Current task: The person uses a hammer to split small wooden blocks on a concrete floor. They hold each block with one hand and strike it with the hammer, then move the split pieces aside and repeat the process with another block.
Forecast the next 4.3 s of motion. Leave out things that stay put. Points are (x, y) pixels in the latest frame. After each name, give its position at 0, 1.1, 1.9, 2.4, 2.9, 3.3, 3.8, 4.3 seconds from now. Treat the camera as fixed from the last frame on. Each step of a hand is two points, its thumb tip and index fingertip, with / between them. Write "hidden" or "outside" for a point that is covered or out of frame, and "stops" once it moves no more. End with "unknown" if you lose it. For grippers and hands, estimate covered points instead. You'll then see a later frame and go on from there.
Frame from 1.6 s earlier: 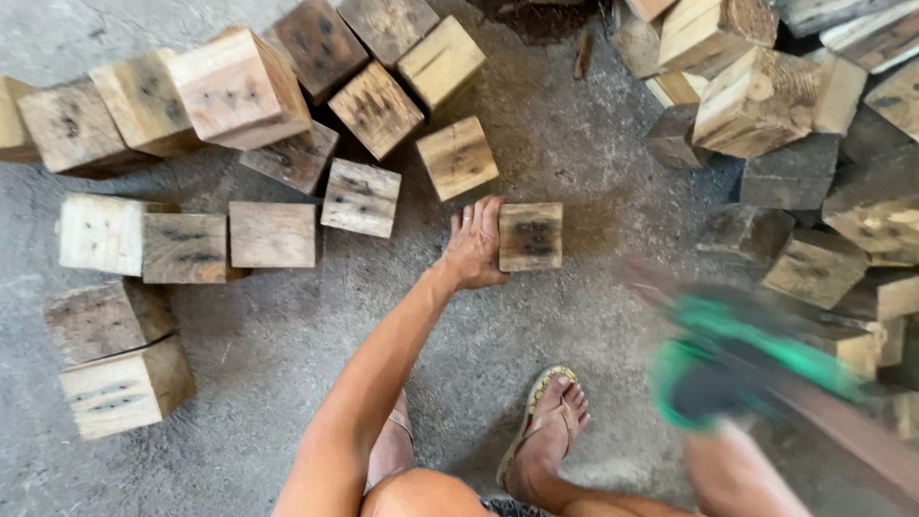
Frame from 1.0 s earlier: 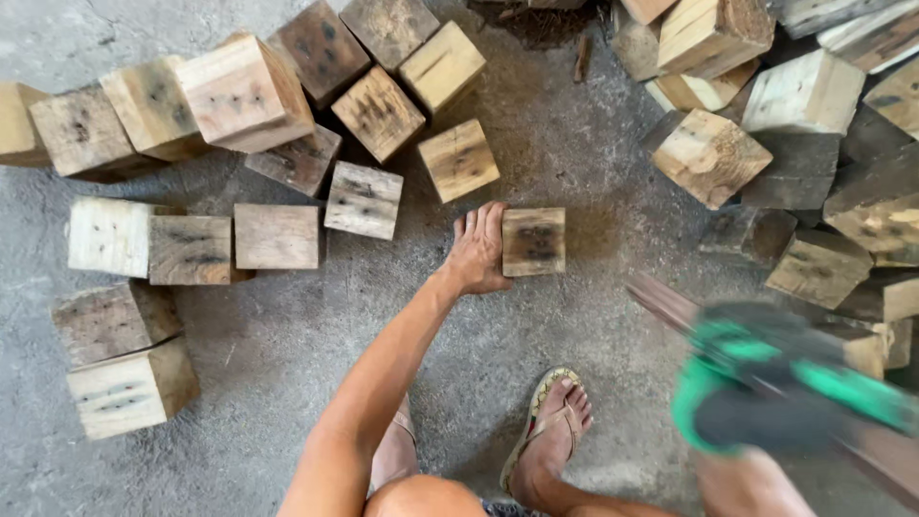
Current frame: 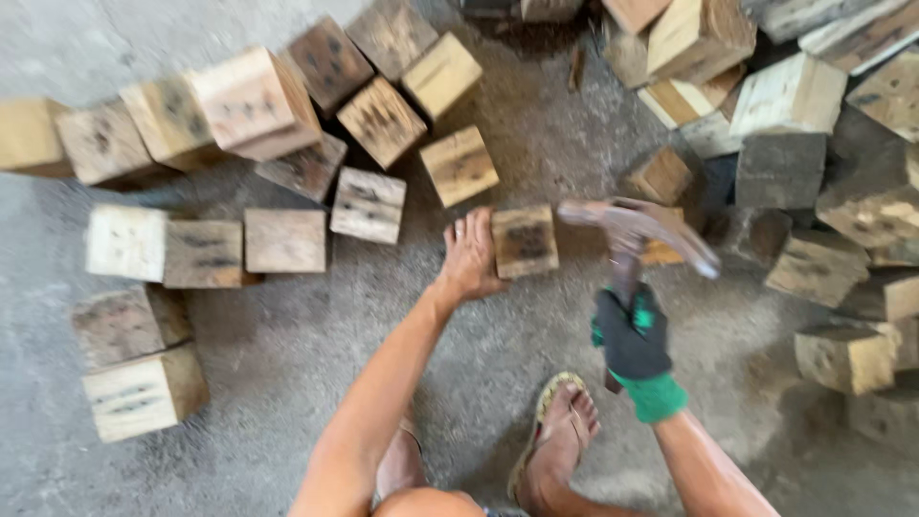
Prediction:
claw hammer: (626, 258) (725, 357) (624, 259) (581, 345) (576, 352) (571, 359) (574, 354) (572, 342)
wooden block with dark centre stain: (524, 241) (529, 241) (540, 236) (440, 263) (285, 321) (232, 318) stops
large orange wooden block: (663, 241) (663, 241) (663, 241) (663, 241) (663, 241) (663, 241) (649, 260) (448, 210)
left hand: (509, 282)/(491, 204) (515, 282)/(495, 205) (521, 270)/(501, 198) (452, 302)/(398, 249) (314, 354)/(259, 304) (471, 326)/(461, 274) (614, 292)/(645, 273) (446, 244)/(430, 195)
right hand: (608, 302)/(619, 306) (597, 309)/(604, 307) (608, 302)/(612, 310) (569, 365)/(565, 378) (568, 372)/(566, 385) (558, 376)/(558, 388) (562, 372)/(559, 385) (559, 364)/(558, 379)

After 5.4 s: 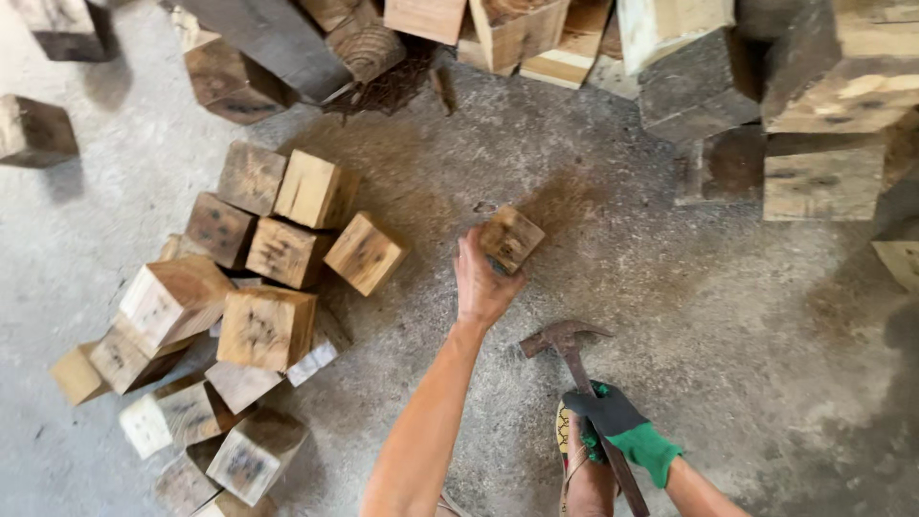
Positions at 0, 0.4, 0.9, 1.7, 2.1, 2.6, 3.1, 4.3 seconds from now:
claw hammer: (577, 371) (577, 367) (582, 371) (525, 293) (527, 288) (534, 307) (517, 299) (580, 307)
small brown wooden block: (510, 238) (489, 266) (483, 292) (451, 287) (447, 284) (447, 283) (450, 290) (457, 282)
left hand: (524, 269)/(481, 225) (500, 302)/(454, 248) (496, 329)/(452, 271) (465, 320)/(428, 247) (462, 318)/(426, 244) (463, 321)/(425, 248) (466, 329)/(427, 247) (490, 308)/(433, 267)
right hand: (567, 397)/(572, 408) (579, 391)/(582, 412) (578, 403)/(582, 411) (522, 328)/(537, 329) (527, 322)/(540, 304) (523, 333)/(531, 316) (526, 334)/(539, 324) (564, 342)/(569, 342)

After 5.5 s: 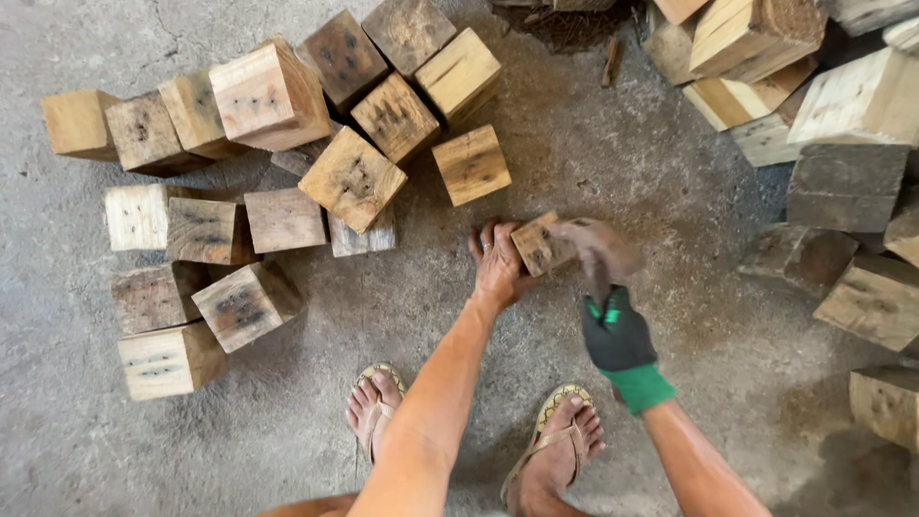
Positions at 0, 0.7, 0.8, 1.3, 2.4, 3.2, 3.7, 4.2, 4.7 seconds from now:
claw hammer: (597, 270) (652, 268) (822, 280) (626, 311) (574, 354) (577, 352) (634, 362) (673, 262) (699, 290)
small brown wooden block: (541, 243) (544, 245) (545, 241) (544, 241) (300, 273) stops
greyish wooden block with nail holes: hidden hidden hidden hidden hidden (735, 221) (589, 245) stops
left hand: (545, 280)/(519, 219) (552, 278)/(524, 216) (553, 278)/(526, 216) (547, 274)/(521, 213) (508, 344)/(522, 311) (690, 268)/(706, 178) (573, 288)/(556, 210) stops
right hand: (591, 296)/(604, 297) (629, 300)/(637, 301) (692, 322)/(697, 323) (594, 335)/(599, 339) (557, 366)/(558, 379) (559, 365)/(557, 375) (616, 382)/(616, 388) (671, 299)/(680, 294) (664, 305)/(673, 301)

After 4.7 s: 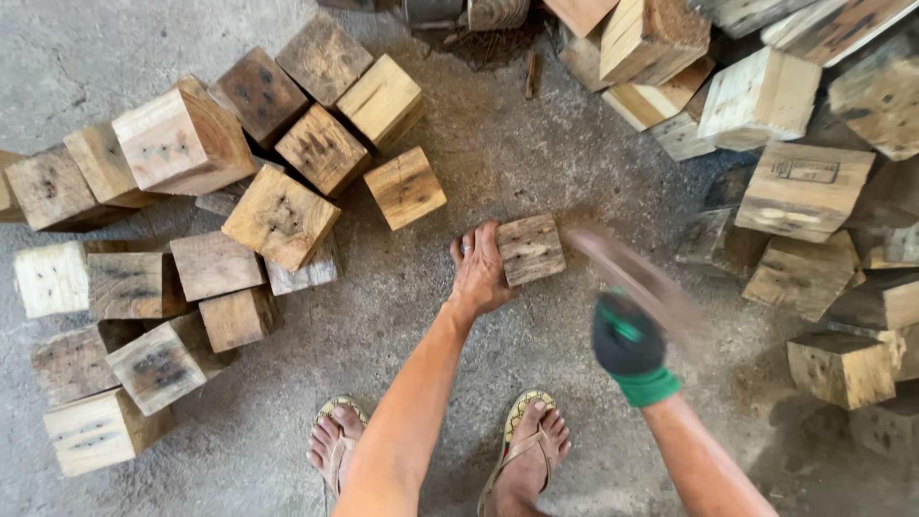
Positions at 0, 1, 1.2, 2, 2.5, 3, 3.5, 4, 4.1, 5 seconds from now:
claw hammer: (632, 287) (563, 365) (553, 368) (562, 364) (554, 367) (554, 367) (545, 457) (561, 365) (562, 362) (551, 386)
greyish wooden block with nail holes: (530, 248) (377, 307) (323, 325) (312, 330) stops
tan stamped wooden block: (803, 191) (803, 191) (803, 191) (618, 241) (502, 249) (348, 267) (356, 269) stops
yellow wooden block with black patch: (879, 93) (879, 93) (879, 93) (879, 93) (879, 93) (879, 93) (840, 250) (559, 255) (528, 263) (419, 327)
golden wooden block with dark streak: (405, 187) (405, 187) (405, 187) (405, 187) (405, 187) (405, 187) (405, 187) (405, 187) (405, 187) (428, 195)
left hand: (520, 290)/(496, 219) (365, 345)/(374, 272) (326, 306)/(339, 284) (613, 273)/(640, 195) (500, 292)/(493, 217) (344, 313)/(353, 235) (791, 293)/(831, 218) (533, 244)/(528, 229) (499, 258)/(491, 239) (406, 334)/(392, 303)
right hand: (602, 305)/(610, 300) (542, 377)/(543, 389) (531, 381)/(533, 394) (537, 376)/(538, 389) (532, 381)/(533, 391) (528, 379)/(531, 392) (546, 375)/(541, 384) (538, 377)/(537, 387) (536, 379)/(537, 383) (438, 227)/(440, 165)

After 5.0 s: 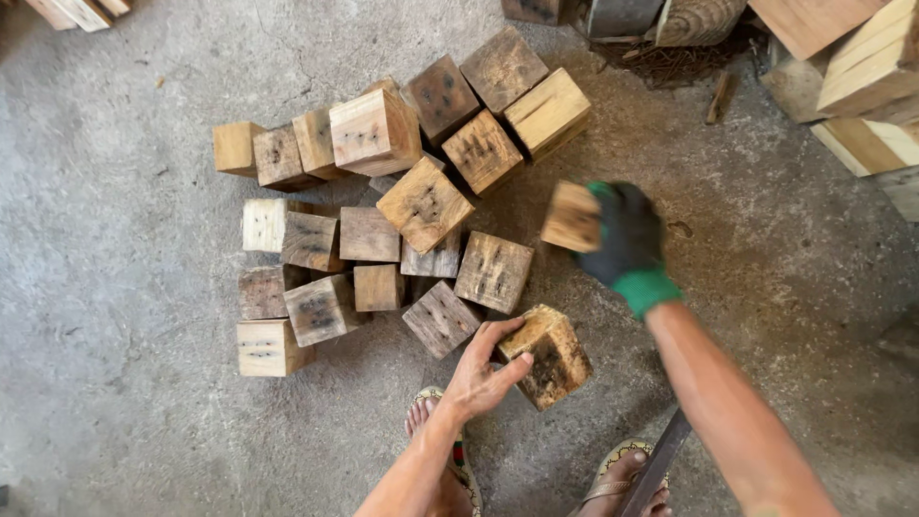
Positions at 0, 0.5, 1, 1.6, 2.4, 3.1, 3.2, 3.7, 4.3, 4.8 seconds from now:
yellow wooden block with black patch: (546, 356) (551, 363) (545, 376) (607, 253) (662, 220) (699, 273) (708, 276) (720, 284) (712, 277) (705, 281)
golden wooden block with dark streak: (576, 217) (704, 267) (704, 267) (702, 270) (703, 286) (707, 309) (709, 309) hidden hidden (750, 299)
orange wooden block with black stripes: (482, 151) (473, 149) (523, 183) hidden hidden hidden (595, 236) stops
left hand: (528, 358)/(518, 321) (528, 368)/(517, 334) (509, 370)/(497, 335) (552, 250)/(568, 242) (613, 212)/(665, 237) (666, 242)/(652, 207) (682, 284)/(662, 212) (660, 323)/(685, 229) (645, 317)/(685, 222) (643, 324)/(671, 206)
right hand: (581, 252)/(598, 189) (469, 190)/(490, 147) (528, 203)/(547, 163) (688, 305)/(733, 240) (708, 314)/(728, 254) (697, 303)/(740, 248) (697, 302)/(740, 247) (703, 299)/(738, 251) (702, 308)/(748, 252) (704, 335)/(797, 287)

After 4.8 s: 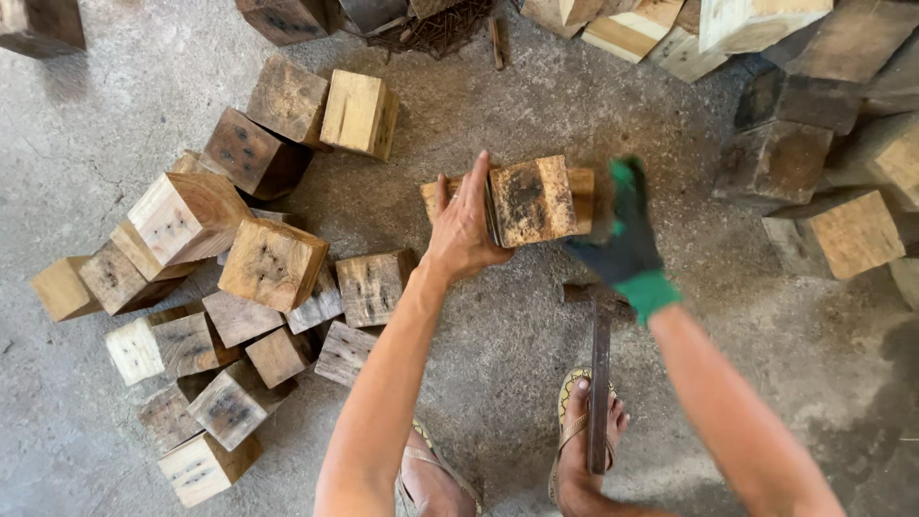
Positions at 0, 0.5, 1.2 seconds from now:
claw hammer: (600, 352) (615, 332) (635, 233)
left hand: (516, 259)/(480, 148) (531, 252)/(492, 158) (536, 257)/(493, 159)
right hand: (566, 244)/(610, 170) (614, 338)/(601, 338) (643, 274)/(655, 263)

